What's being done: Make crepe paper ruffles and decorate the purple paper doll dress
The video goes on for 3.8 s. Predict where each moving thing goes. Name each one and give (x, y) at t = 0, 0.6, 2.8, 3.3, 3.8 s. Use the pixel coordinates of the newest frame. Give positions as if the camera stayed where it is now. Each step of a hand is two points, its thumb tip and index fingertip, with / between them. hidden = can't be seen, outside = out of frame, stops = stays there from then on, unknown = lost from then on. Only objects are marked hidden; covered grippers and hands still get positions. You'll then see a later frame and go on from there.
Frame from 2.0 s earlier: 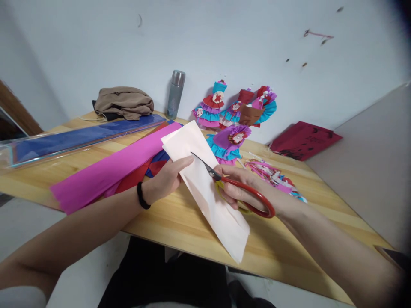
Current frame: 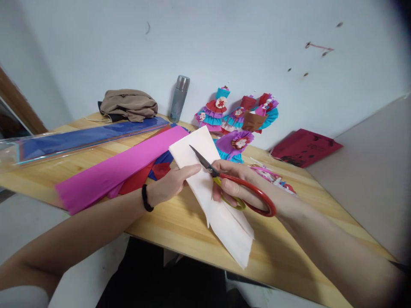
red and yellow handled scissors: (234, 185) (234, 185) (258, 206) (252, 200) (266, 204)
pale pink crepe paper: (211, 194) (212, 195) hidden (151, 151) (155, 149)
magenta crepe paper strip: (120, 169) (120, 169) (120, 169) (141, 183) (130, 179)
right hand: (216, 187)/(217, 184) (217, 189)/(217, 185) (255, 205)/(241, 195) (250, 197)/(241, 189) (209, 210)/(193, 197)

